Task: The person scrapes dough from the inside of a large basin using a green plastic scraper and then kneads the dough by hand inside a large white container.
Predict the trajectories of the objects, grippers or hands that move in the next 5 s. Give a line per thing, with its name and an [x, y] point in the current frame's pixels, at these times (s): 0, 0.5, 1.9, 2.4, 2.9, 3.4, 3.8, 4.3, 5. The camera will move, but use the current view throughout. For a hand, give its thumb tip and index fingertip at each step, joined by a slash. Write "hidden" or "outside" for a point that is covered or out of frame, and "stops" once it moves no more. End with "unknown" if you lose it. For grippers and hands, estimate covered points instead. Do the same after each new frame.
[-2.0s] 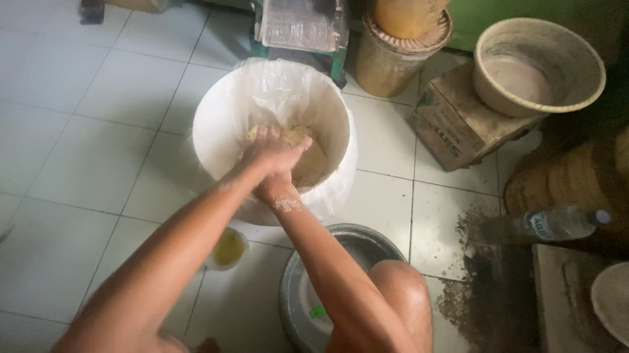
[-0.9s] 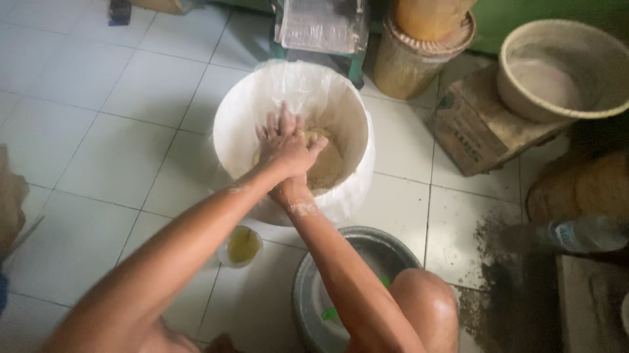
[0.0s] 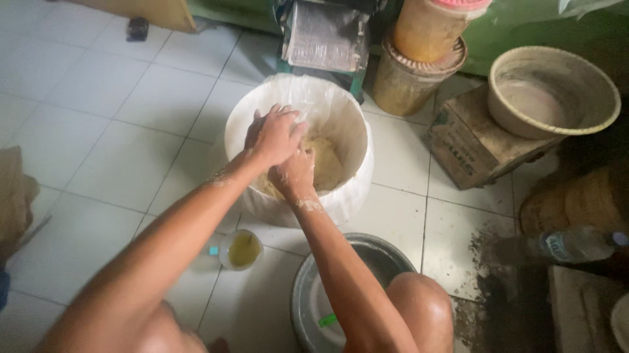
left hand: [308, 126]/[301, 121] [329, 160]/[318, 141] [317, 138]/[303, 124] [330, 161]/[303, 124] [317, 101]/[295, 83] [308, 127]/[307, 114] [296, 123]/[293, 110] [306, 126]/[309, 128] [362, 155]/[353, 163]
right hand: [268, 154]/[280, 138] [276, 149]/[280, 148] [274, 149]/[281, 134] [279, 157]/[285, 144] [285, 156]/[286, 149] [310, 124]/[287, 126] [304, 139]/[292, 132] [314, 152]/[316, 140] [326, 158]/[323, 159]

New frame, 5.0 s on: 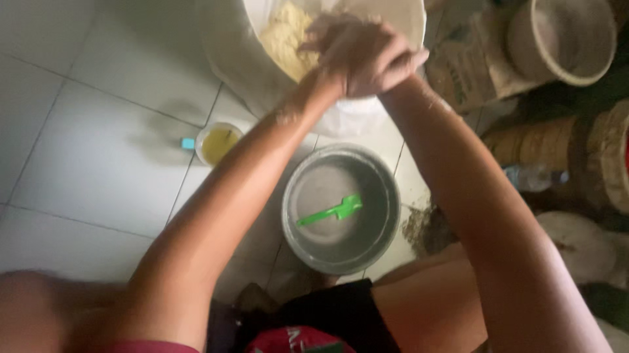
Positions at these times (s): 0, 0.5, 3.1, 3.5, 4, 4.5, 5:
green plastic scraper: [332, 212] [332, 212] [376, 191] [403, 187] [421, 168] [402, 173] [291, 153]
left hand: [421, 58]/[395, 67] [384, 31]/[364, 43] [347, 50]/[325, 62] [363, 165]/[358, 172] [345, 203]/[348, 203] [357, 189]/[362, 182] [342, 205]/[337, 203]
right hand: [336, 52]/[328, 53] [320, 47]/[317, 46] [395, 195]/[392, 192] [428, 180]/[423, 182] [447, 163]/[440, 164] [426, 169]/[422, 168] [308, 157]/[305, 144]

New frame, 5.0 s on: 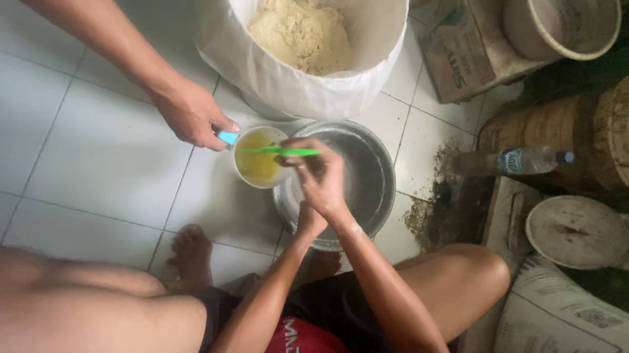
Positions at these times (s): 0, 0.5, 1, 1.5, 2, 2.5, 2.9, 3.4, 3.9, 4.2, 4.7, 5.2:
green plastic scraper: [279, 151] [246, 156] hidden hidden hidden hidden hidden hidden hidden hidden hidden hidden
large grey basin: [339, 182] [323, 175] [224, 182] outside stops
left hand: [334, 202]/[329, 200] [328, 194]/[331, 192] [334, 170]/[333, 168] [317, 178]/[316, 175] [271, 167]/[271, 167] [218, 179]/[226, 173] [156, 87]/[166, 81] [173, 48]/[182, 47] [156, 62]/[164, 55] [138, 71]/[146, 63] unknown
right hand: [288, 157]/[283, 144] [379, 157]/[395, 147] [297, 173]/[301, 161] [259, 201]/[251, 187] [366, 165]/[363, 138] [342, 165]/[334, 133] [324, 174]/[312, 136] [310, 167]/[300, 140] [317, 161]/[309, 127] [314, 207]/[301, 172] [291, 204]/[280, 172] [244, 156]/[232, 149]

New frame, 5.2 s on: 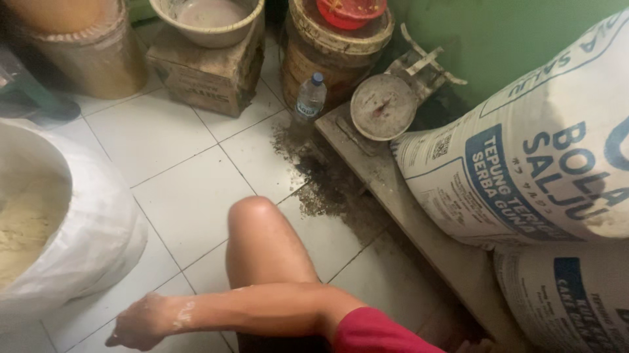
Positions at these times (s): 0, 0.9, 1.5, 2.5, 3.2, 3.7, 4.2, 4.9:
right hand: [121, 340]/[110, 344] [167, 316]/[132, 308] [169, 321]/[145, 315] [173, 313]/[137, 314] [151, 331]/[132, 322] [121, 331]/[124, 324] [135, 329]/[122, 332] [182, 329]/[155, 324]

